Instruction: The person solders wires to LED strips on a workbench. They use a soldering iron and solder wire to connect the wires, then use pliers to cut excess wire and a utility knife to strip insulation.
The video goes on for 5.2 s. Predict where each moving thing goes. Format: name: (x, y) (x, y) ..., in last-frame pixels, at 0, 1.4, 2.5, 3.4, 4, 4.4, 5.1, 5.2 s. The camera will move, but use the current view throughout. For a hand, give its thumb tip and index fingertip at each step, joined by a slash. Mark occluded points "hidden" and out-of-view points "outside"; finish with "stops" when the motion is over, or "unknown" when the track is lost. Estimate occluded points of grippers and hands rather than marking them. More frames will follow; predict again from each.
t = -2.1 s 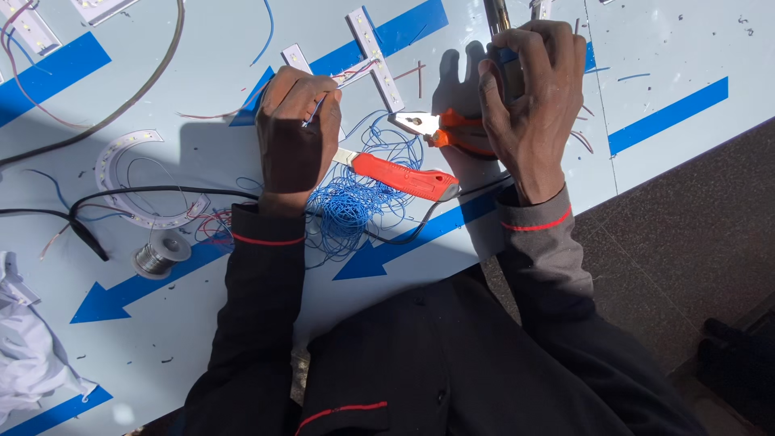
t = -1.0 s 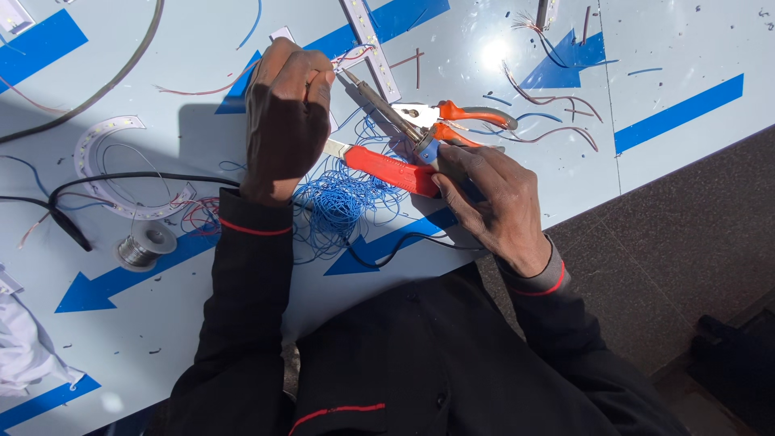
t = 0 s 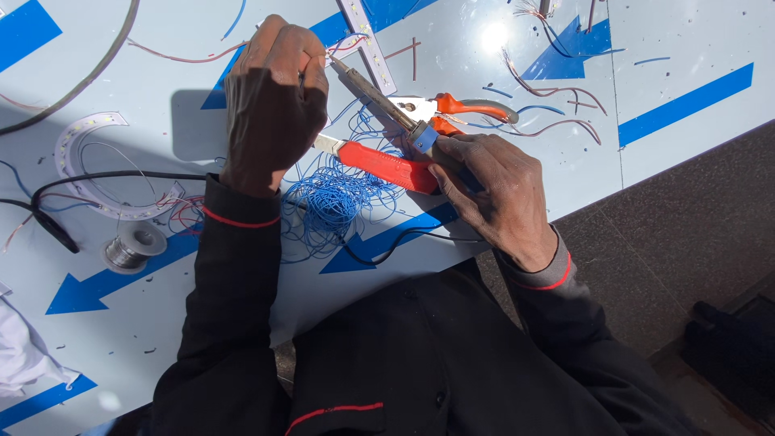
soldering iron with blue and beige handle: (421, 138) (435, 128) (363, 11) outside outside (508, 1) stops
red utility knife: (380, 163) (380, 163) (380, 163) (380, 163) (380, 163) (380, 163) (398, 133) (361, 135)
left hand: (306, 57)/(312, 63) (315, 51)/(314, 61) (314, 52)/(315, 57) (273, 99)/(277, 103) (288, 99)/(288, 100) (282, 108)/(281, 105) (274, 106)/(277, 107) (273, 105)/(277, 96)
right hand: (436, 168)/(440, 143) (445, 161)/(455, 141) (337, 49)/(340, 9) (493, 21)/outside (496, 55)/(529, 23) (446, 146)/(437, 128) (413, 184)/(405, 122) (379, 166)/(370, 121)

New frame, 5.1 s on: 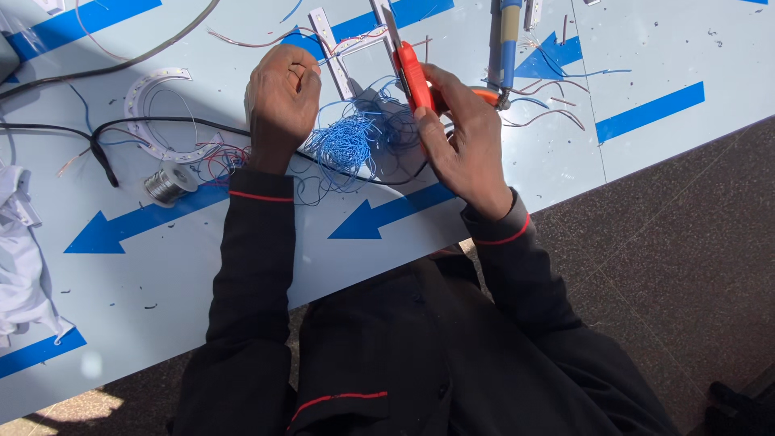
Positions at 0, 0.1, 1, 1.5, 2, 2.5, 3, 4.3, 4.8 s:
red utility knife: (412, 73) (380, 92) (360, 97) (356, 93) (357, 97) (364, 103) (388, 157) stops
left hand: (313, 68)/(314, 71) (312, 67)/(316, 61) (320, 64)/(321, 67) (322, 63)/(320, 67) (321, 63)/(322, 65) (304, 58)/(303, 60) (327, 70)/(330, 72) (332, 39)/(333, 38) (328, 44)/(331, 36)
right hand: (422, 110)/(417, 71) (393, 114)/(389, 85) (361, 118)/(367, 88) (354, 116)/(362, 82) (354, 115)/(364, 85) (364, 117)/(370, 93) (368, 103)/(373, 83) (343, 56)/(348, 49) (347, 59)/(345, 44)

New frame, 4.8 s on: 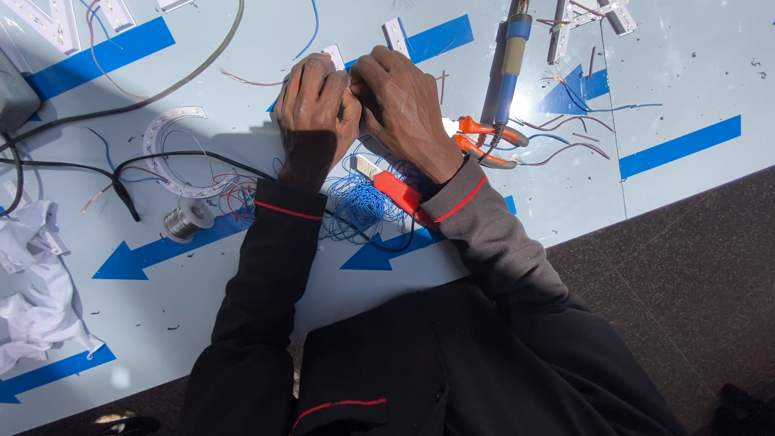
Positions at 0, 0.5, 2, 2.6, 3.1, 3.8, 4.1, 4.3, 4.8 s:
short piece of blue wire: (316, 24) (316, 24) (316, 24) (307, 55) (319, 83) (306, 166) (310, 164) (321, 150) (294, 94)
left hand: (341, 84)/(344, 77) (302, 78)/(307, 75) (226, 160)/(235, 151) (286, 33)/(297, 35) (298, 80)/(303, 80) (308, 167)/(296, 156) (314, 158)/(314, 151) (317, 136)/(306, 136) (317, 88)/(314, 76)
right hand: (360, 94)/(358, 80) (358, 90)/(355, 75) (330, 167)/(326, 165) (386, 123)/(380, 118) (338, 101)/(330, 76) (329, 157)/(317, 155) (325, 154)/(325, 151) (329, 143)/(335, 138) (354, 97)/(348, 79)

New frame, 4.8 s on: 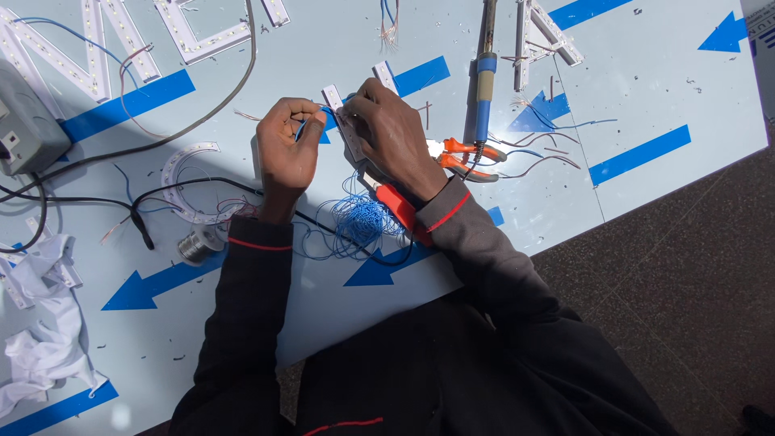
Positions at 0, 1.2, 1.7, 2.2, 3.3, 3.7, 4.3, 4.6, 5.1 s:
short piece of blue wire: (303, 120) (277, 128) (277, 128) (278, 128) (279, 125) (277, 125) (277, 127) stops
left hand: (321, 116)/(319, 107) (352, 103)/(356, 100) (354, 102)/(356, 98) (353, 103)/(359, 104) (362, 113)/(363, 108) (359, 108)/(363, 106) (364, 110)/(365, 111) stops
right hand: (352, 126)/(347, 110) (357, 100)/(358, 110) (357, 100)/(359, 112) (356, 105)/(358, 113) (366, 103)/(365, 105) (370, 103)/(371, 111) (369, 106)/(373, 111) (374, 103)/(380, 113) (374, 122)/(370, 106)

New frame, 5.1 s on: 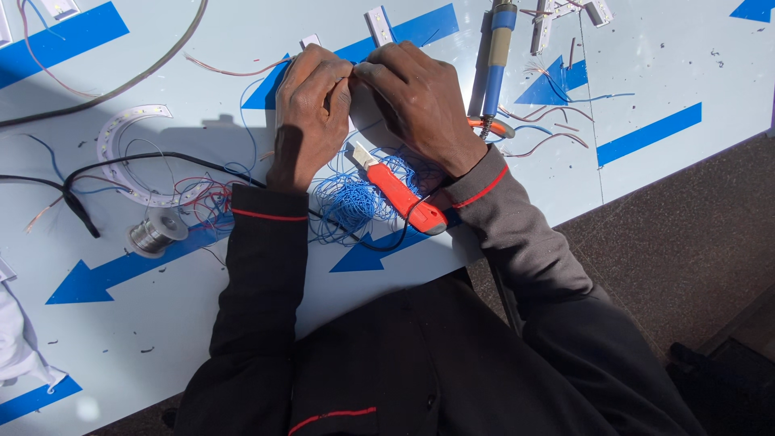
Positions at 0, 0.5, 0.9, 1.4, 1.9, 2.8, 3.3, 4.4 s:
right hand: (363, 85)/(359, 67) (374, 75)/(364, 75) (363, 68)/(371, 95) (360, 81)/(360, 64) (381, 65)/(375, 63) (380, 62)/(374, 57) (353, 66)/(355, 78) (371, 66)/(376, 82)

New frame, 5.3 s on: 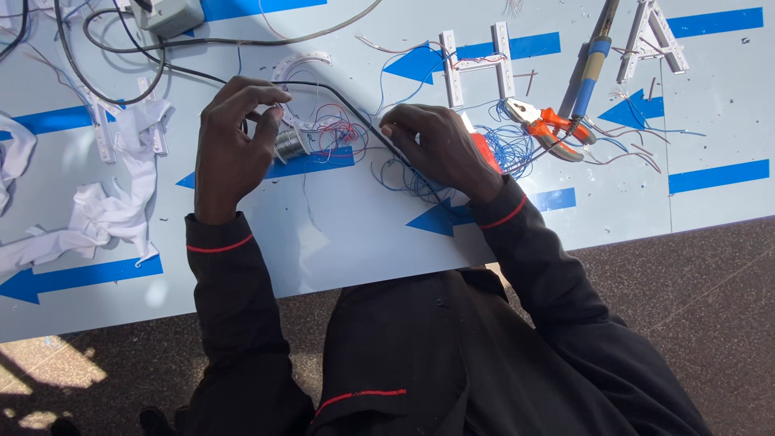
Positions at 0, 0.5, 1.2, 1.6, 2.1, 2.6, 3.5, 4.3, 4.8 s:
spool of solder wire: (289, 145) (291, 148) (283, 125) (137, 215) (107, 10) outside hidden outside outside
left hand: (277, 109)/(287, 99) (311, 147)/(301, 124) (298, 121)/(296, 109) (103, 240)/(154, 178) outside outside outside outside outside
right hand: (385, 127)/(386, 130) (344, 109)/(333, 109) outside/(469, 12) (360, 167)/(374, 192) (275, 40)/outside (334, 33)/(324, 69) outside outside outside

